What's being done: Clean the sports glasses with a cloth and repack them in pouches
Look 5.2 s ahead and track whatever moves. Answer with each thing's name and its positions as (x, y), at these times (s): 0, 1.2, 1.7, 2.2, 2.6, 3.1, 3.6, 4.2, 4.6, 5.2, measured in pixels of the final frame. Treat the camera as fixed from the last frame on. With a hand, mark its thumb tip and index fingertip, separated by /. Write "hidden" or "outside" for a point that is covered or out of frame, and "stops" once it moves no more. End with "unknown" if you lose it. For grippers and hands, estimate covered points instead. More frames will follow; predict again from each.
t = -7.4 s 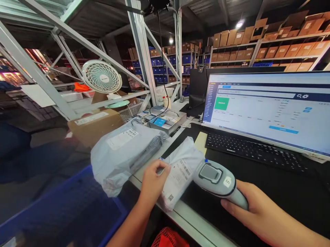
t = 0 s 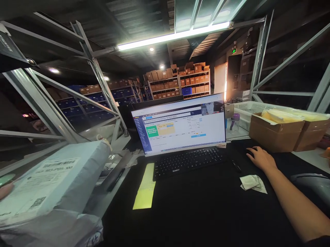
small gray plastic mailer bag: hidden hidden (140, 240) outside outside outside outside outside outside outside
black utility knife: (237, 165) (237, 165) (229, 160) (216, 152) outside (236, 157) (233, 172) stops
right hand: (247, 153)/(247, 149) (247, 150)/(247, 146) (232, 163)/(236, 162) (228, 165)/(217, 151) (184, 235)/(160, 237) (240, 162)/(240, 156) (180, 222)/(172, 212) (191, 229)/(194, 219) outside/(203, 240) outside

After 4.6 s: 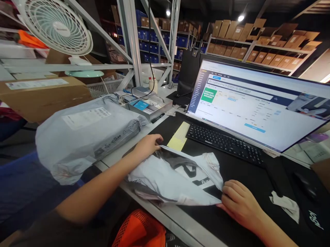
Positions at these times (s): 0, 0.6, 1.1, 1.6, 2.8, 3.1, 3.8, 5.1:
small gray plastic mailer bag: (174, 178) (179, 181) (178, 191) (174, 192) (118, 109) (132, 113) (153, 119) (153, 119)
silver box sleeve with glasses print: (190, 174) (190, 174) (176, 180) (162, 179) (245, 167) (266, 164) (258, 153) (213, 157)
silver inner box tray: hidden hidden hidden hidden hidden (294, 170) (276, 160) hidden
left hand: (159, 147)/(163, 142) (156, 198)/(159, 175) (149, 191)/(158, 172) (149, 220)/(147, 195) (101, 97)/(107, 87) unknown
right hand: (219, 202)/(222, 202) (196, 210)/(190, 205) (186, 232)/(174, 224) (184, 224)/(171, 213) unknown

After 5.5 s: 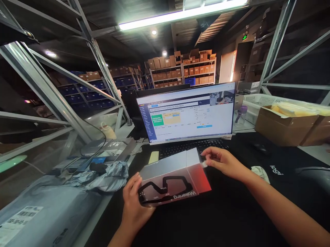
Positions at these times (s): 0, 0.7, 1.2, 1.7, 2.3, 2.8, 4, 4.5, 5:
silver box sleeve with glasses print: (173, 178) (182, 185) (180, 184) (176, 180) (161, 181) (134, 173) (118, 189) (112, 186) (109, 197)
silver inner box tray: (202, 169) (214, 180) (214, 175) (216, 171) (210, 176) (207, 175) (199, 204) (196, 237) (183, 231)
left hand: (153, 194)/(142, 176) (161, 210)/(156, 171) (162, 207)/(157, 174) (156, 204)/(153, 172) (139, 206)/(138, 171) (111, 196)/(106, 167) (115, 187)/(103, 189) (128, 192)/(104, 185) outside/(147, 228)
right hand: (206, 165)/(202, 155) (213, 197)/(204, 165) (223, 188)/(213, 161) (231, 183)/(220, 156) (228, 186)/(217, 160) (227, 185)/(217, 160) (237, 239)/(223, 241) outside (226, 206)/(211, 201)

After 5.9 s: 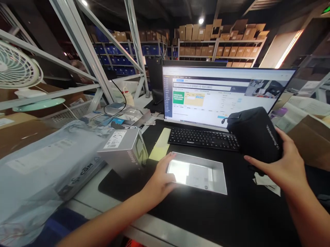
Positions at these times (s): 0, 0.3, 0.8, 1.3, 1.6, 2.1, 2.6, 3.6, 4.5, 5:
silver inner box tray: (197, 174) (200, 161) (192, 151) stops
black zippered glasses case: (255, 136) (247, 145) (198, 147) (174, 169) (186, 189) (185, 169) (165, 156) (175, 174) (189, 192) (189, 192)
gray drawstring pouch with blue cord: hidden hidden hidden hidden hidden hidden hidden (183, 161) (206, 160) (191, 179)
left hand: (175, 182)/(174, 187) (184, 169)/(182, 169) (194, 219)/(178, 148) (174, 184)/(168, 148) (176, 210)/(187, 167) (180, 184)/(176, 151) (156, 146)/(166, 148) (184, 197)/(184, 176) (193, 235)/(191, 234) (184, 196)/(182, 160)
right hand: (247, 152)/(273, 128) (243, 160)/(263, 133) (202, 161)/(214, 136) (193, 175)/(187, 172) (193, 180)/(188, 171) (206, 183)/(198, 192) (174, 185)/(173, 192) (188, 174)/(189, 148) (202, 159)/(202, 145) (190, 174)/(184, 157)

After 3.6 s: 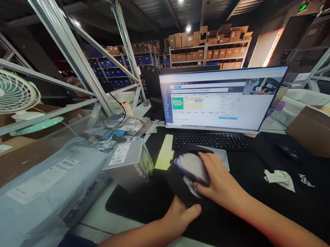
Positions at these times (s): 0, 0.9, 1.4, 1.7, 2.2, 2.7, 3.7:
black zippered glasses case: (186, 182) (204, 200) (204, 200) (204, 200) (204, 200) (204, 200) hidden
gray drawstring pouch with blue cord: (192, 167) (217, 164) (204, 186) (193, 179) (188, 183) (185, 174) (188, 173)
left hand: (198, 206)/(195, 183) outside (199, 205)/(192, 167) (193, 189)/(183, 163) (183, 183)/(185, 166) (187, 185)/(192, 178) (186, 179)/(182, 157)
right hand: (198, 180)/(196, 153) (212, 163)/(210, 148) (201, 180)/(193, 162) (204, 175)/(195, 163) (200, 174)/(192, 170) (199, 181)/(193, 180) (203, 176)/(199, 178)

